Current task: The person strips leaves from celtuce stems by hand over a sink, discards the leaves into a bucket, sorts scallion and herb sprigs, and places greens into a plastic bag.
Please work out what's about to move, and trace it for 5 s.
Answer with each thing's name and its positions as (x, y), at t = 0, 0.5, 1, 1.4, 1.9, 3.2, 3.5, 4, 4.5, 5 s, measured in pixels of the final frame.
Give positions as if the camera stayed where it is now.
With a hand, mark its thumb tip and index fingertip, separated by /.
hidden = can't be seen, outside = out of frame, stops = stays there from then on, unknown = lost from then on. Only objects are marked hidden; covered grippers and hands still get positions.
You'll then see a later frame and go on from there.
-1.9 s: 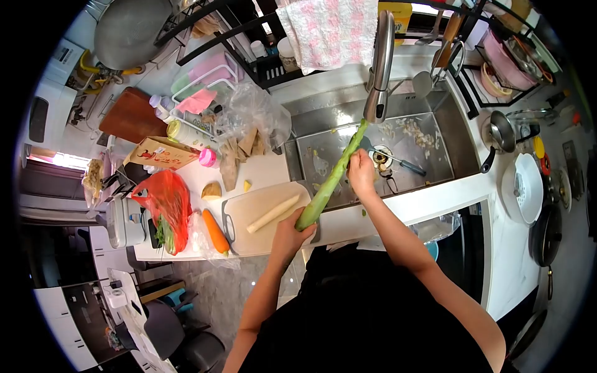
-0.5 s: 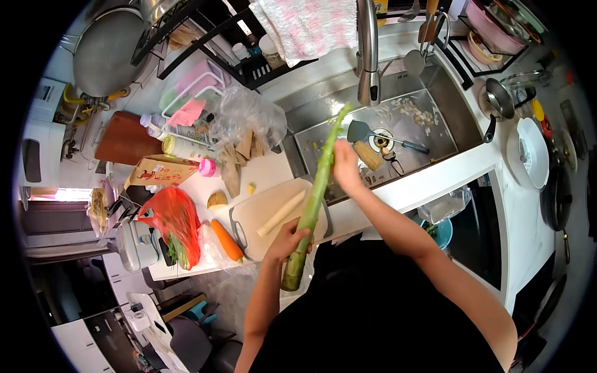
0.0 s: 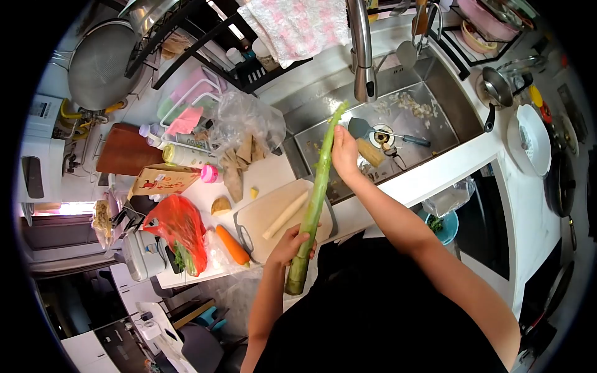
thick green celtuce stem: (318, 194) (310, 195) (313, 189) (316, 194) (318, 196) (324, 192) (332, 188) (345, 167) (326, 189) (293, 220)
left hand: (310, 233)/(319, 226) (307, 227)/(313, 219) (297, 233)/(284, 220) (299, 234)/(289, 214) (298, 231)/(298, 207) (314, 221)/(308, 197) (315, 221)/(312, 196) (320, 205)/(321, 180) (319, 206)/(317, 181) (293, 231)/(285, 210)
right hand: (335, 128)/(331, 135) (318, 154)/(321, 159) (359, 122)/(353, 124) (351, 128)/(364, 127) (363, 129)/(369, 135) (379, 181)/(380, 179) (377, 199)/(379, 197) (458, 194)/(457, 192) (440, 186)/(441, 182) (458, 186)/(464, 188)

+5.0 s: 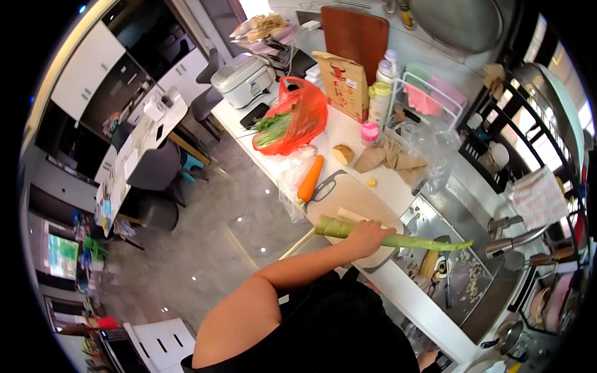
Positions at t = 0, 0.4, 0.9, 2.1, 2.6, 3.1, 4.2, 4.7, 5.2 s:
thick green celtuce stem: (387, 240) (361, 228) (376, 239) (319, 200) (230, 101) (204, 111) (243, 100) (202, 71) (251, 130)
left hand: (376, 244)/(393, 230) (345, 235)/(360, 220) (358, 241)/(374, 229) (291, 232)/(292, 213) (218, 135)/(215, 127) (219, 105)/(216, 102) (257, 97)/(257, 95) (212, 89)/(214, 83) (233, 135)/(241, 128)
right hand: (430, 346)/(430, 351) (450, 317)/(450, 315) (388, 253)/(398, 239) (433, 247)/(433, 242) (351, 203)/(353, 200) (317, 185)/(320, 185) (287, 186)/(291, 184) (289, 171)/(293, 170) (260, 143)/(262, 138)

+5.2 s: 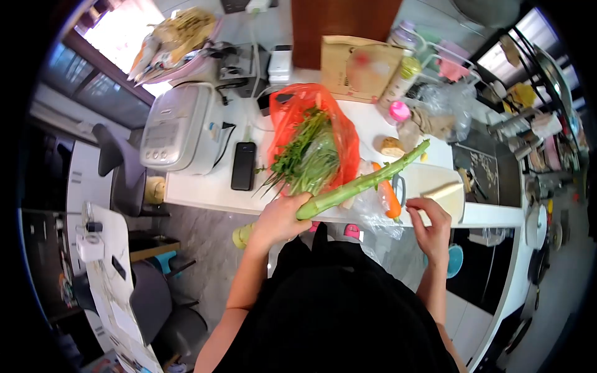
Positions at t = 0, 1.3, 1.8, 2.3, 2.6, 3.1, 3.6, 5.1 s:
thick green celtuce stem: (334, 198) (416, 174) (411, 124) (272, 115) (273, 124) (279, 127) (287, 125) (283, 134)
thin celtuce tip piece: hidden hidden (488, 202) (484, 224) (476, 235) (465, 226) (459, 174) (438, 161)
left hand: (309, 223)/(307, 204) (446, 188)/(431, 174) (421, 136)/(400, 131) (278, 110)/(267, 103) (272, 121)/(258, 120) (277, 121)/(275, 120) (265, 125)/(270, 125) (355, 203)/(344, 188)
right hand: (410, 211)/(412, 203) (449, 191)/(455, 192) (485, 181)/(485, 186) (483, 196)/(479, 197) (476, 205)/(472, 204) (460, 211)/(463, 205) (437, 179)/(431, 173) (403, 197)/(405, 187)

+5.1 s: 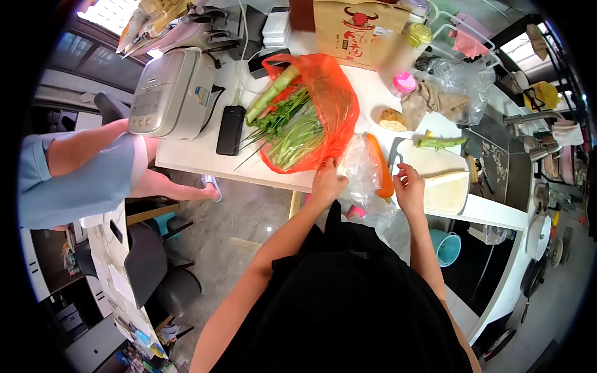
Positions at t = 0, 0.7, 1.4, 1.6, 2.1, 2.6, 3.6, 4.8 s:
white vegetable piece in clear plastic bag: (355, 173) (366, 172) (333, 127) (343, 124) (346, 134) (378, 168) (322, 152) (329, 75)
left hand: (343, 177)/(333, 160) (351, 201)/(351, 176) (331, 163)/(331, 129) (330, 153)/(334, 122) (342, 156)/(343, 132) (344, 184)/(339, 166) (309, 190)/(292, 164) (314, 81)/(314, 67)
right hand: (396, 178)/(399, 167) (403, 178)/(408, 163) (402, 164)/(413, 136) (418, 154)/(424, 130) (370, 194)/(384, 159) (428, 194)/(429, 173) (325, 162)/(328, 150) (330, 72)/(337, 71)

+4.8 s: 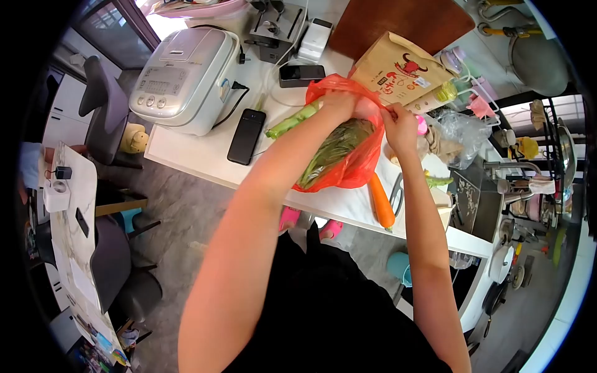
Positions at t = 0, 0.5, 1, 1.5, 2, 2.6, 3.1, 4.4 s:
white vegetable piece in clear plastic bag: (364, 107) (335, 106) stops
red plastic bag: (354, 140) (356, 132) (344, 137) (323, 159) (336, 157) stops
clear plastic bag of leafy greens: (335, 151) (325, 158) (320, 162) (362, 137) (333, 176) (371, 180) (330, 184) (394, 316)
bunch of scallions and herb sprigs: (309, 141) (309, 141) (309, 141) (343, 97) (323, 141) (364, 107) (311, 147) (311, 147)
left hand: (351, 109)/(352, 96) (305, 184)/(302, 175) (296, 202)/(297, 197) (307, 202)/(307, 192) (301, 156)/(309, 148) (362, 179)/(368, 162) (302, 214)/(302, 205) (313, 325)/(319, 326)
right hand: (382, 111)/(387, 111) (334, 182)/(332, 173) (326, 173)/(315, 161) (376, 138)/(388, 127) (357, 195)/(353, 176) (378, 167)/(382, 150) (368, 209)/(367, 199) (444, 286)/(443, 282)

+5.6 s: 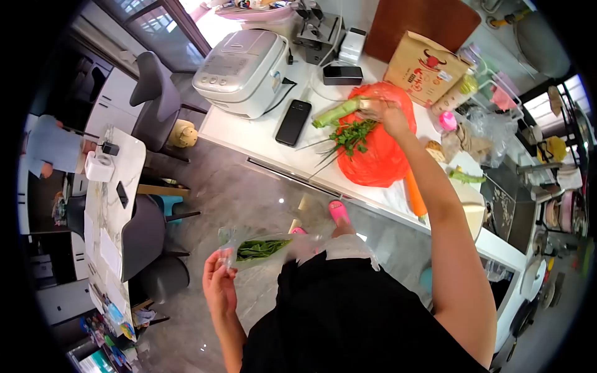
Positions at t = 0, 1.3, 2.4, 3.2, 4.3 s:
thick green celtuce stem: (337, 113) (337, 113) (326, 156) (248, 224) (249, 220)
white vegetable piece in clear plastic bag: (373, 107) (388, 153) stops
clear plastic bag of leafy greens: (264, 249) (249, 219) (237, 220) (251, 224) (251, 224)
bunch of scallions and herb sprigs: (351, 136) (351, 136) (351, 136) (351, 136) (356, 87)
left hand: (223, 268)/(219, 251) (206, 241)/(199, 226) (227, 253)/(195, 225) (223, 251)/(186, 225) (214, 254)/(185, 235)
right hand: (383, 114)/(381, 106) (362, 109)/(357, 99) (312, 175)/(300, 140) (276, 202)/(271, 200) (355, 117)/(353, 109)

